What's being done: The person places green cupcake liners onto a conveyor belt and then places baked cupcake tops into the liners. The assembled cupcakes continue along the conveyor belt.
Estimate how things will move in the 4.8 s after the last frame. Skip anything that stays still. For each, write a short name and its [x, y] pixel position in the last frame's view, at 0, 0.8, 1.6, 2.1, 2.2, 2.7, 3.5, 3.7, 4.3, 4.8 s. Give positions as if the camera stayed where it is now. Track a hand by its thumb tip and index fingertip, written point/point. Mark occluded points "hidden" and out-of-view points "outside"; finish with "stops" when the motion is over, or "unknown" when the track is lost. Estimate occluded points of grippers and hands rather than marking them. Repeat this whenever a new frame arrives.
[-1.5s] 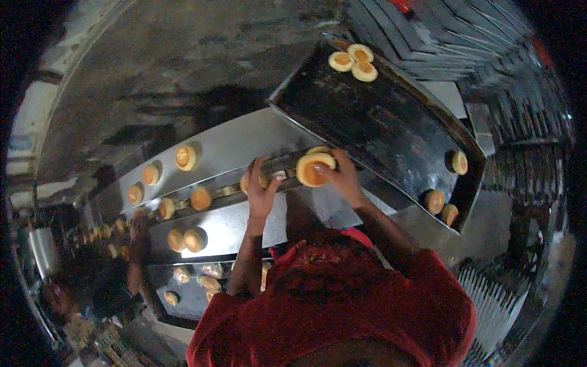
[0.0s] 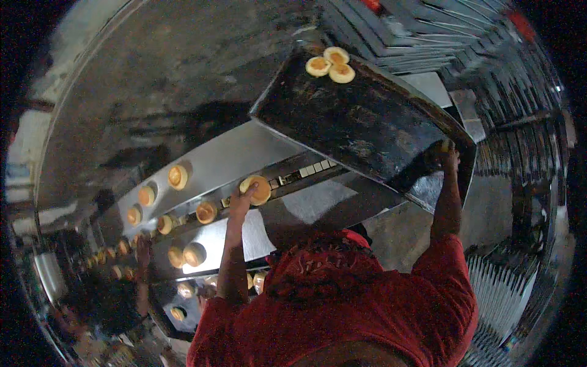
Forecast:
golden bun: [178, 177] [178, 177] [178, 177] [178, 177] [178, 177] [178, 177] [178, 177] [167, 179] [178, 217] [157, 245]
golden bun: [256, 190] [180, 222] hidden hidden hidden hidden hidden hidden hidden hidden
golden bun: [446, 149] [152, 246] [152, 246] [152, 246] [152, 246] hidden hidden hidden hidden hidden
golden bun: [318, 66] [318, 66] [250, 164] [195, 220] [185, 227] [185, 227] hidden hidden hidden hidden
golden bun: [341, 72] [341, 72] [313, 84] [241, 190] [230, 204] [135, 259] [135, 259] [135, 259] [135, 259] hidden
golden bun: [336, 56] [336, 56] [248, 164] [208, 225] [202, 235] [173, 253] hidden hidden hidden hidden
golden bun: [194, 254] [194, 254] [194, 254] [194, 254] [194, 254] [194, 254] [228, 247] [234, 227] hidden hidden
golden bun: [176, 256] [176, 256] [176, 256] [176, 256] [176, 256] [176, 256] [152, 192] hidden hidden hidden
left hand: [256, 184]/[252, 180] [264, 143]/[260, 133] [241, 159]/[245, 157] [207, 202]/[202, 201] [221, 199]/[220, 192] [213, 216]/[200, 213] [166, 189]/[146, 188] [182, 179]/[163, 171] [205, 211]/[183, 206] [154, 198]/[143, 199]
right hand: [444, 147]/[454, 136] [298, 141]/[299, 133] [314, 83]/[321, 76] [266, 169]/[262, 159] [249, 177]/[248, 167] [261, 212]/[259, 204] [241, 251]/[230, 253] [246, 233]/[234, 228] [268, 234]/[256, 227] [284, 232]/[273, 225]

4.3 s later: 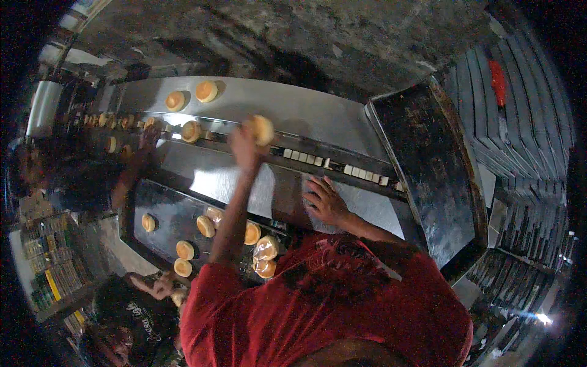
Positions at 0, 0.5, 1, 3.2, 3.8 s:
golden bun: [260, 131] [248, 143] [248, 143] hidden hidden
golden bun: [206, 91] [208, 89] [246, 136] hidden hidden
golden bun: hidden hidden hidden [402, 159] [372, 145]
golden bun: [250, 233] [250, 233] [250, 233] [250, 233] [307, 293]
pair of golden buns: [184, 259] [184, 259] [184, 259] [184, 259] [215, 276]
left hand: [268, 143]/[252, 122] [223, 92]/[211, 86] [270, 162]/[261, 150] [330, 164]/[316, 152] [243, 283]/[222, 281]
right hand: [310, 207]/[307, 193] [324, 215]/[321, 203] [321, 221]/[317, 215] [399, 176]/[403, 157] [323, 304]/[309, 306]

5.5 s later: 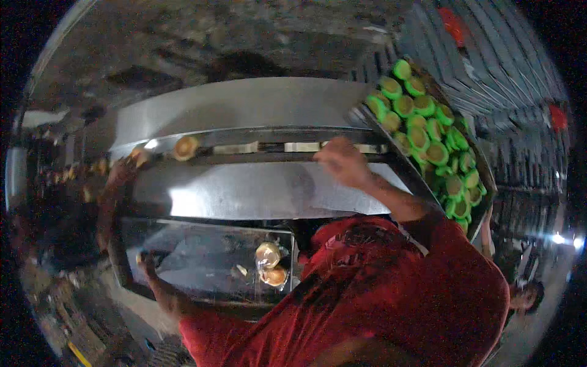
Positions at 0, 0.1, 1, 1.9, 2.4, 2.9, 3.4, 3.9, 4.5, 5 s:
golden bun: [142, 260] [139, 252] [225, 137] [161, 144] hidden hidden hidden hidden hidden hidden
green bun: hidden hidden [323, 144] [223, 141] [223, 141] hidden hidden hidden hidden hidden
green bun: hidden hidden [394, 135] [350, 122] [275, 146] [275, 146] hidden hidden hidden hidden
green bun: hidden hidden [375, 92] [375, 92] [369, 88] [271, 132] [218, 137] hidden hidden hidden
green bun: hidden hidden [384, 115] [384, 115] [384, 115] [385, 115] [307, 134] [231, 134] hidden hidden
green bun: hidden hidden hidden hidden hidden hidden [334, 123] [294, 136] stops
green bun: hidden hidden hidden hidden hidden hidden [403, 101] [413, 104] [286, 138] [212, 141]
green bun: hidden hidden hidden hidden hidden hidden [427, 103] [431, 106] [425, 116] [301, 120]
left hand: [154, 258]/[147, 260] [152, 256]/[144, 259] [232, 151]/[225, 139] [350, 134]/[352, 114] [374, 102]/[380, 94] [255, 131]/[252, 121] [278, 128]/[284, 116] [388, 114]/[392, 99] [299, 142]/[288, 123] [279, 134]/[264, 122]
right hand: [323, 164]/[319, 158] [348, 144]/[346, 137] [338, 153]/[333, 142] [403, 144]/[417, 127] [389, 127]/[395, 115] [390, 114]/[399, 110] [341, 125]/[348, 116] [413, 102]/[423, 93] [408, 114]/[418, 106] [405, 125]/[411, 111]

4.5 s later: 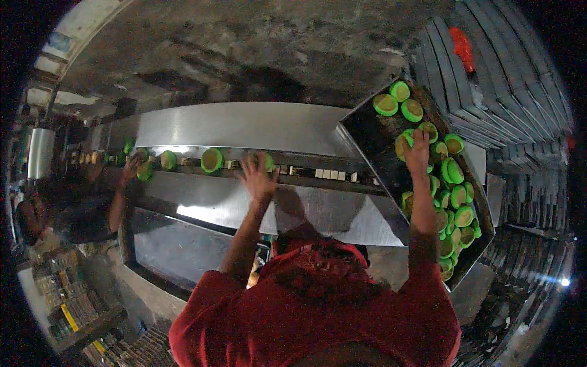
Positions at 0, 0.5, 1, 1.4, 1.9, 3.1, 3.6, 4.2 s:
green bun: [263, 163] [201, 162] hidden hidden hidden hidden hidden hidden
green bun: [406, 145] [248, 157] [241, 158] [241, 158] hidden hidden hidden hidden
green bun: hidden hidden [426, 164] [396, 152] [211, 155] hidden hidden hidden
green bun: hidden hidden [425, 186] [421, 182] [316, 160] hidden hidden hidden
green bun: hidden hidden hidden hidden hidden hidden [373, 166] [361, 174]
left hand: [280, 167]/[269, 148] [260, 158]/[249, 146] [393, 167]/[406, 146] [383, 158]/[382, 147] [248, 133]/[241, 123] [370, 155]/[371, 142] [376, 176]/[377, 160] [409, 224]/[419, 220]
right hand: [402, 140]/[413, 132] [393, 153]/[402, 138] [427, 193]/[441, 185] [419, 181]/[430, 170] [322, 168]/[322, 154] [385, 187]/[389, 180] [420, 185]/[428, 178] [429, 176]/[437, 161]

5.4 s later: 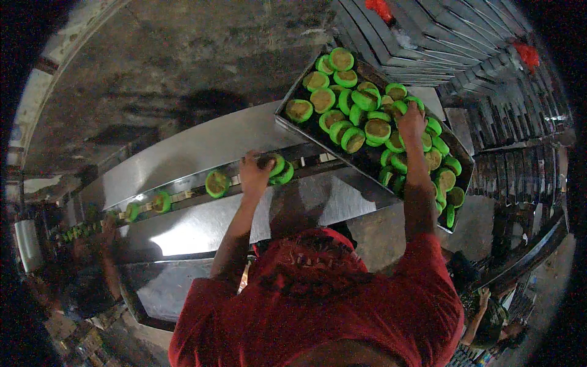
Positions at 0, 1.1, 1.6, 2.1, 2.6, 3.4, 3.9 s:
green bun: [272, 165] [173, 199] hidden hidden hidden hidden hidden
pair of green buns: hidden [291, 157] [271, 172] hidden hidden hidden hidden
green bun: hidden [330, 123] [330, 123] [290, 129] [269, 170] [269, 170] hidden
green bun: hidden hidden [362, 99] [355, 128] hidden hidden hidden
green bun: hidden hidden hidden hidden hidden [291, 161] [259, 173]
left hand: [272, 164]/[261, 156] [277, 156]/[291, 156] [272, 155]/[270, 139] [291, 132]/[283, 116] [303, 140]/[298, 130] [289, 159]/[284, 151] [281, 154]/[281, 141]
right hand: [398, 111]/[412, 104] [293, 163]/[294, 137] [337, 126]/[344, 109] [361, 129]/[362, 120] [359, 150]/[368, 139] [319, 141]/[324, 130] [313, 166]/[315, 154]

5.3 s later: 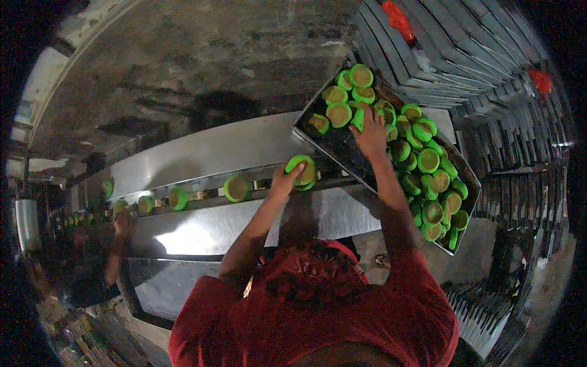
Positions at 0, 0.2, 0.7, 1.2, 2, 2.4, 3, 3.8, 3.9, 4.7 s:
green bun: [300, 170] [280, 177] [270, 184] [270, 184] hidden hidden hidden hidden hidden hidden
green bun: [361, 117] [366, 114] [327, 141] [278, 169] [255, 181] hidden hidden hidden hidden hidden
green bun: [338, 115] [338, 115] [338, 115] [354, 111] [299, 167] [302, 123] [253, 189] [166, 205] [166, 205] hidden
green bun: hidden hidden hidden hidden hidden hidden hidden [355, 146] [324, 160] [226, 188]
left hand: [302, 167]/[296, 164] [285, 176]/[275, 171] [305, 167]/[295, 155] [285, 173]/[274, 166] [296, 172]/[291, 158] [298, 121]/[297, 111] [250, 186]/[242, 179] [317, 130]/[324, 114] [327, 132]/[334, 114] [185, 180]/[180, 171]
right hand: [349, 129]/[357, 110] [365, 124]/[373, 98] [328, 156]/[336, 124] [346, 114]/[358, 102] [469, 188]/[470, 188] [442, 189]/[451, 183] [369, 139]/[376, 129] [353, 155]/[357, 141] [323, 166]/[328, 153] [302, 160]/[314, 135]

